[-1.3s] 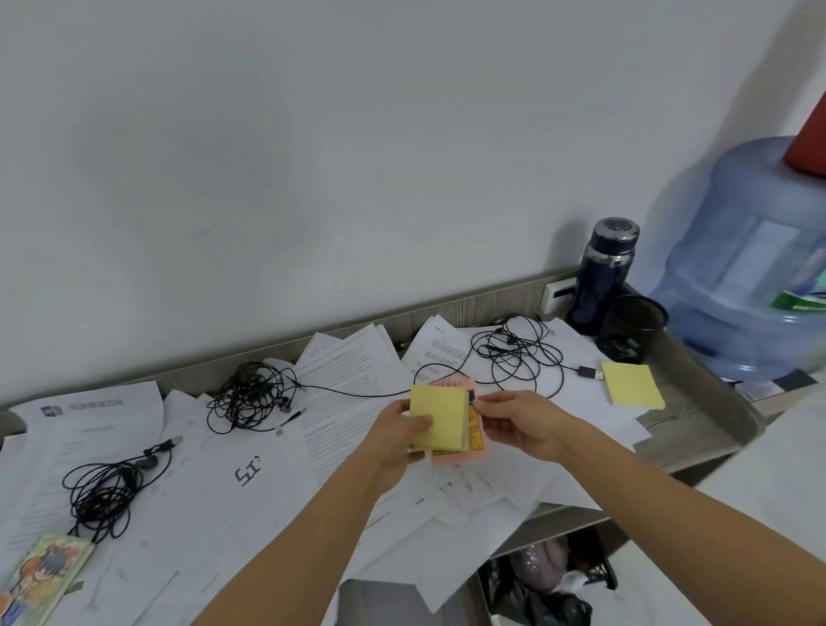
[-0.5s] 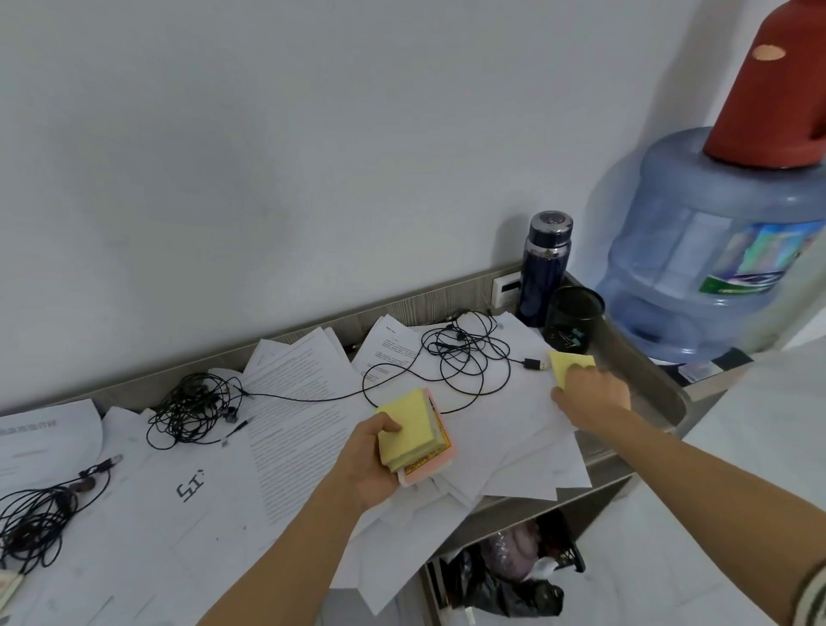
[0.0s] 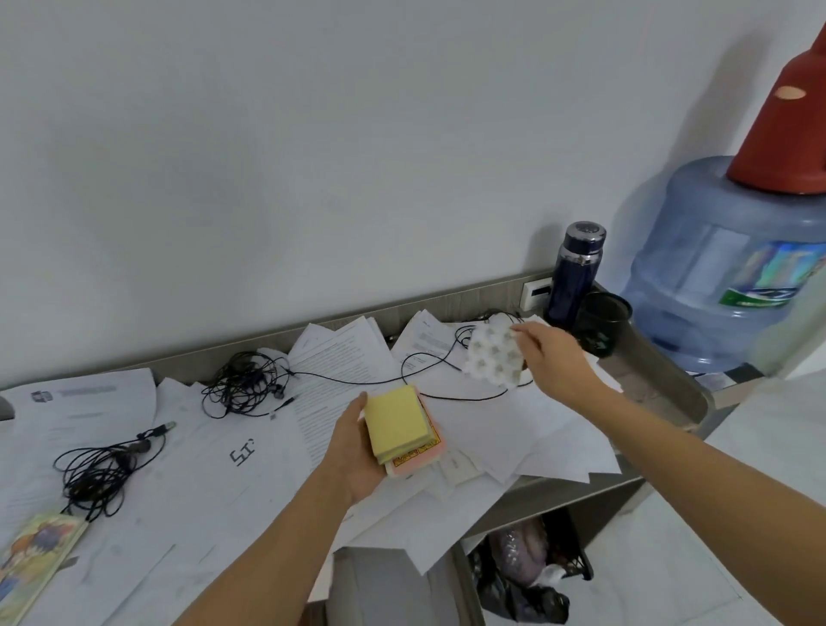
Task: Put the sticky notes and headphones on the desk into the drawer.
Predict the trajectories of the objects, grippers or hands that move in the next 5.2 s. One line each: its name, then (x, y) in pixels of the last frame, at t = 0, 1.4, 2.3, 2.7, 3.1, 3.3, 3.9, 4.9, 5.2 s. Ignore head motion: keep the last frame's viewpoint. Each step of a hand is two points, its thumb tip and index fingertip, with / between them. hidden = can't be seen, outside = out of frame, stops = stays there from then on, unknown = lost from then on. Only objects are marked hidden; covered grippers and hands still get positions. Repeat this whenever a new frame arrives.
stack of yellow and pink note pads: (403, 430) outside outside outside outside outside hidden hidden hidden
yellow sticky note pad with patterned back: (494, 352) outside hidden hidden hidden hidden hidden hidden hidden
cartoon spiral notepad: (35, 561) outside outside outside outside outside (430, 614) stops
loosely looped black earphones: (462, 341) (462, 341) (462, 341) (462, 341) (462, 341) (462, 341) (462, 341) (462, 341) (487, 350)
left hand: (369, 396)/(404, 406) outside outside outside/(138, 622) outside (364, 612)/(377, 619) (415, 623)/(416, 608) (347, 421)/(328, 420) (294, 386)/(250, 369)
right hand: (520, 332)/(508, 331) (7, 593)/outside outside (161, 562)/(186, 570) (379, 549)/(388, 559) (432, 568)/(444, 577) (484, 586)/(480, 600) (471, 383)/(484, 358) (459, 356)/(490, 316)

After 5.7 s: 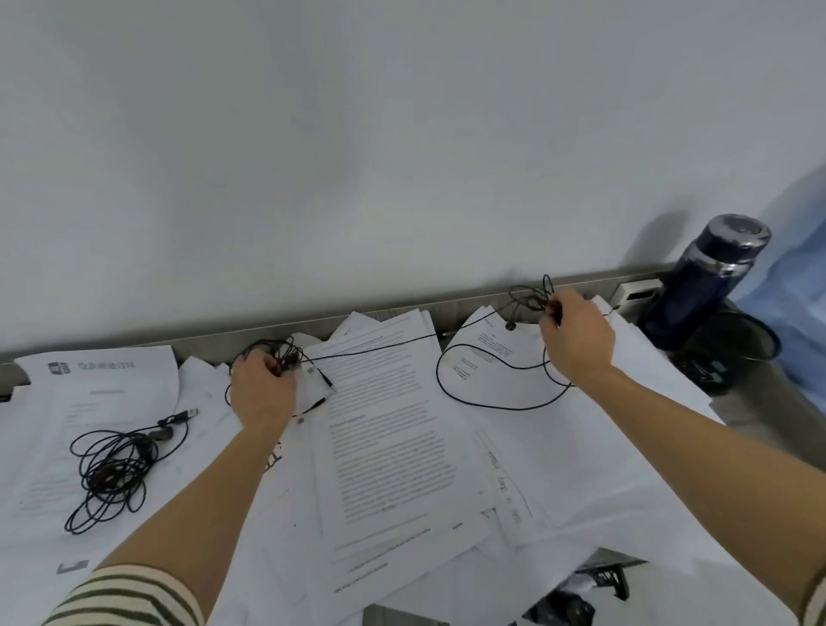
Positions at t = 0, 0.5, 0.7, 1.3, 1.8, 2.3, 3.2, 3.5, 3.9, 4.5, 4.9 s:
densely tangled black earphones: (274, 361) (257, 415) (260, 512) outside outside outside outside outside stops
loosely looped black earphones: (536, 310) (465, 348) (406, 443) outside outside outside outside outside stops
small coiled black earphones: (119, 470) (119, 470) (119, 470) (119, 470) (119, 470) (119, 470) (119, 470) (119, 470) (127, 475) (159, 431) (126, 507)
left hand: (282, 376)/(277, 374) (222, 423)/(211, 409) (204, 560)/(202, 522) outside outside outside outside outside/(165, 625) (155, 516)/(83, 481) (126, 442)/(124, 430) (100, 510)/(109, 503)
right hand: (552, 311)/(553, 309) (478, 314)/(462, 313) (408, 417)/(389, 424) outside outside outside outside outside (290, 510)/(291, 454) (274, 480)/(302, 437) (302, 493)/(311, 456)

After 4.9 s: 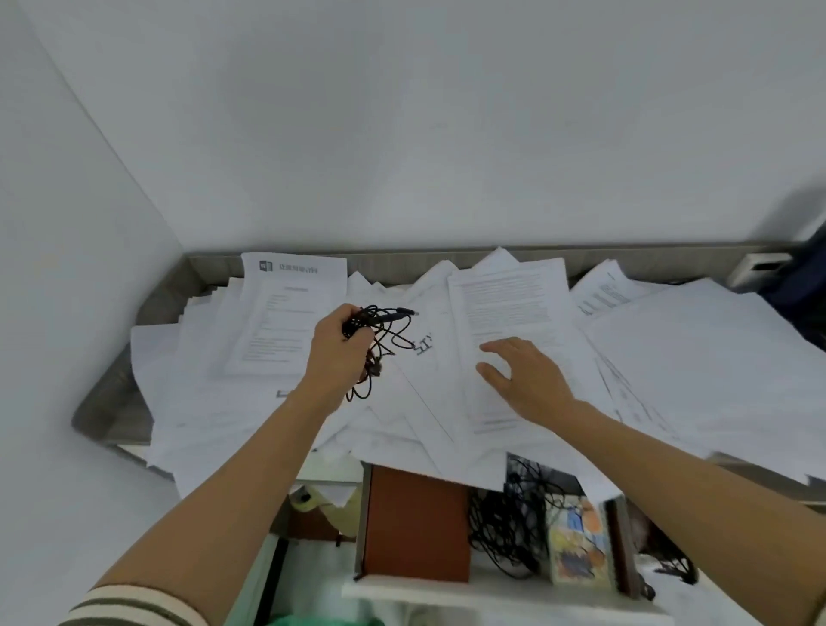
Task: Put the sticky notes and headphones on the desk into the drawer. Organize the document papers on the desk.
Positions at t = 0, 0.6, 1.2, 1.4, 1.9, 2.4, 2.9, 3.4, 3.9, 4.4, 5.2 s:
small coiled black earphones: (372, 338) (535, 534) (542, 514) (560, 532) (547, 560) (547, 560) hidden hidden hidden hidden hidden
white-fronted desk drawer: (493, 542) (493, 542) (493, 542) (493, 542) (492, 554) (516, 538) (501, 488) (514, 494) (514, 494) hidden hidden
sheaf of blank white papers: (697, 361) (697, 361) (697, 361) (697, 361) (697, 361) (697, 361) (697, 361) (697, 361) (697, 361) (699, 366) (736, 238)
left hand: (361, 332)/(372, 326) (525, 529)/(519, 514) (536, 538)/(527, 485) (543, 537)/(534, 499) outside (455, 569)/(436, 472) (417, 505)/(428, 450) (453, 477)/(452, 420) (602, 329)/(591, 320) (694, 327)/(650, 318) (708, 252)/(695, 233)
right hand: (480, 363)/(482, 344) (602, 555)/(602, 564) (624, 602)/(607, 572) outside/(609, 574) outside/(608, 609) (619, 581)/(617, 468) (612, 521)/(596, 446) (604, 505)/(588, 416) (739, 389)/(744, 372) (756, 387)/(756, 376) (784, 285)/(761, 281)

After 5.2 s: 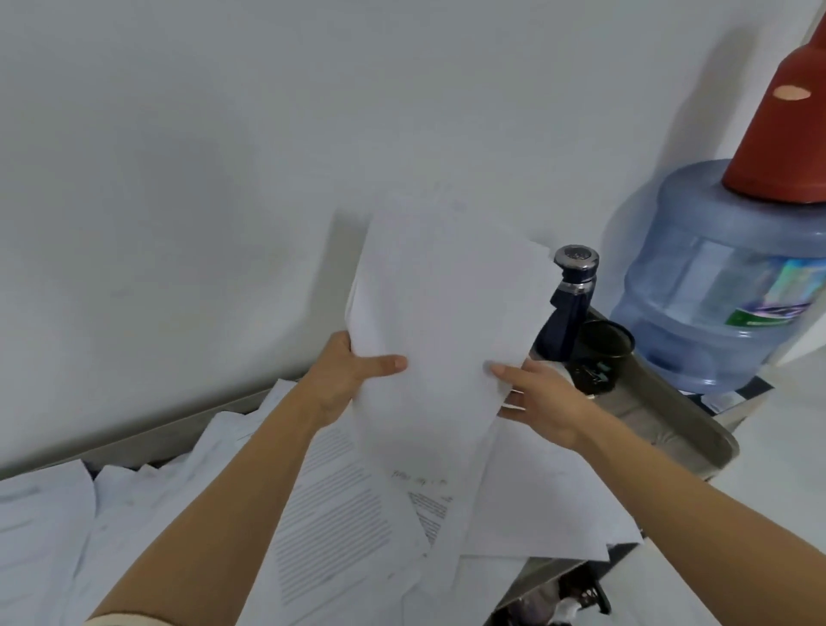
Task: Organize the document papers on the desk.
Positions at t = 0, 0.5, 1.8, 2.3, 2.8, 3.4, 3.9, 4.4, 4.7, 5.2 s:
sheaf of blank white papers: (445, 329) (356, 372) (354, 514) (359, 625) outside outside outside outside hidden hidden
printed sheets with bold paragraphs: (432, 516) (419, 495) (457, 330) (355, 494) (358, 497) (359, 499) (354, 510) hidden hidden hidden
sheaf of papers with handwritten columns: (549, 497) (549, 497) (549, 497) (549, 497) (497, 456) (500, 413) (454, 379) (364, 493) (347, 387) (329, 416)
left hand: (407, 369)/(404, 341) (322, 412)/(313, 370) (317, 504)/(313, 490) (304, 455)/(310, 465) (319, 486)/(309, 478) (320, 487)/(312, 479) (313, 466)/(314, 471) (321, 493)/(321, 478) (286, 436)/(294, 402) (281, 434)/(277, 399)
right hand: (489, 371)/(483, 361) (404, 387)/(402, 374) (480, 290)/(482, 279) (376, 443)/(375, 433) (530, 411)/(561, 412) (528, 371)/(526, 362) (502, 354)/(503, 347) (423, 470)/(417, 452) (395, 405)/(399, 380) (373, 411)/(366, 379)

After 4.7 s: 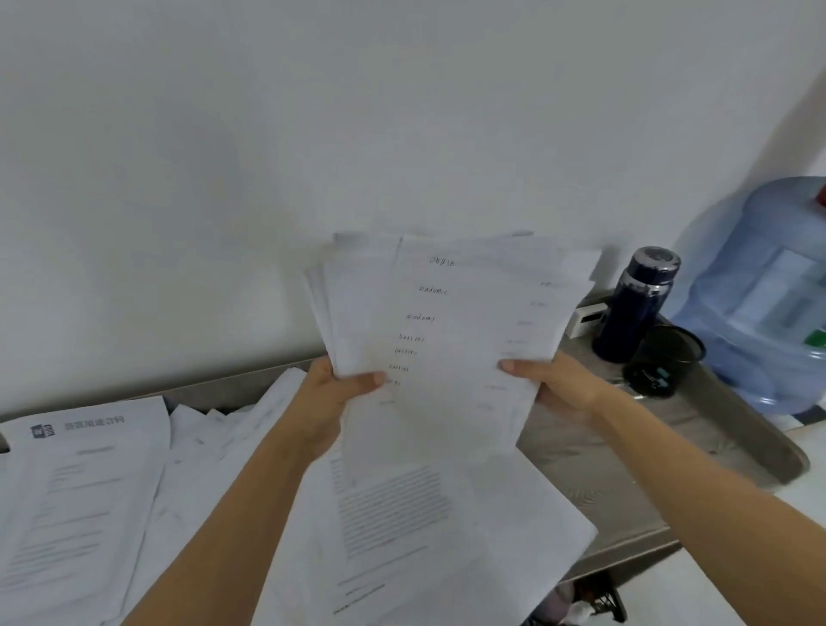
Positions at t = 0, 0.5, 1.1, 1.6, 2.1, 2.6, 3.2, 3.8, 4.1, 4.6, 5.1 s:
sheaf of papers with handwritten columns: (445, 348) (421, 376) (404, 368) (408, 373) (559, 407) (619, 424) (607, 424) stops
sheaf of densely printed documents: (394, 516) (394, 516) (394, 516) (394, 516) (394, 516) (394, 516) (394, 516) (372, 410) (360, 494) (297, 527) (391, 441)
left hand: (390, 385)/(390, 358) (385, 383)/(379, 351) (372, 376)/(368, 344) (372, 371)/(371, 354) (519, 388)/(510, 378) (527, 417)/(529, 404) (335, 477)/(317, 461) (234, 503)/(216, 490) (226, 494)/(202, 477) (226, 484)/(195, 481) (264, 521)/(264, 506)
right hand: (495, 370)/(486, 351) (468, 375)/(459, 345) (459, 355)/(450, 338) (457, 385)/(450, 370) (615, 390)/(607, 387) (666, 414)/(670, 391) (465, 442)/(474, 420) (431, 404)/(426, 403) (420, 461)/(418, 461) (341, 504)/(347, 480) (441, 436)/(447, 430)

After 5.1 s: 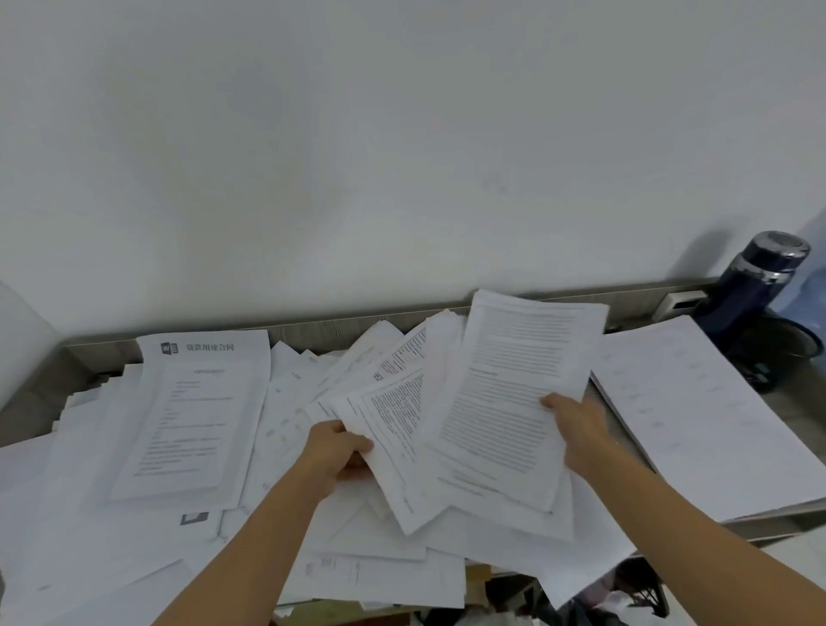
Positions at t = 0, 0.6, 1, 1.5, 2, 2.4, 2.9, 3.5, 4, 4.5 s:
sheaf of densely printed documents: (503, 394) (503, 427) (494, 399) (446, 369) (423, 358) (417, 359) (581, 354) (687, 417) (710, 415) (710, 415)
left hand: (369, 451)/(368, 439) (410, 393)/(379, 385) (436, 410)/(436, 391) (402, 379)/(395, 332) (376, 340)/(375, 313) (389, 361)/(381, 330) (535, 353)/(533, 341) (660, 433)/(669, 436) (479, 433)/(460, 417) (415, 484)/(380, 450)
right hand: (539, 402)/(543, 397) (541, 433)/(540, 435) (527, 420)/(529, 407) (493, 374)/(483, 338) (473, 355)/(462, 327) (449, 383)/(447, 359) (663, 357)/(654, 362) (767, 429)/(776, 400) (620, 433)/(620, 402) (519, 442)/(526, 436)

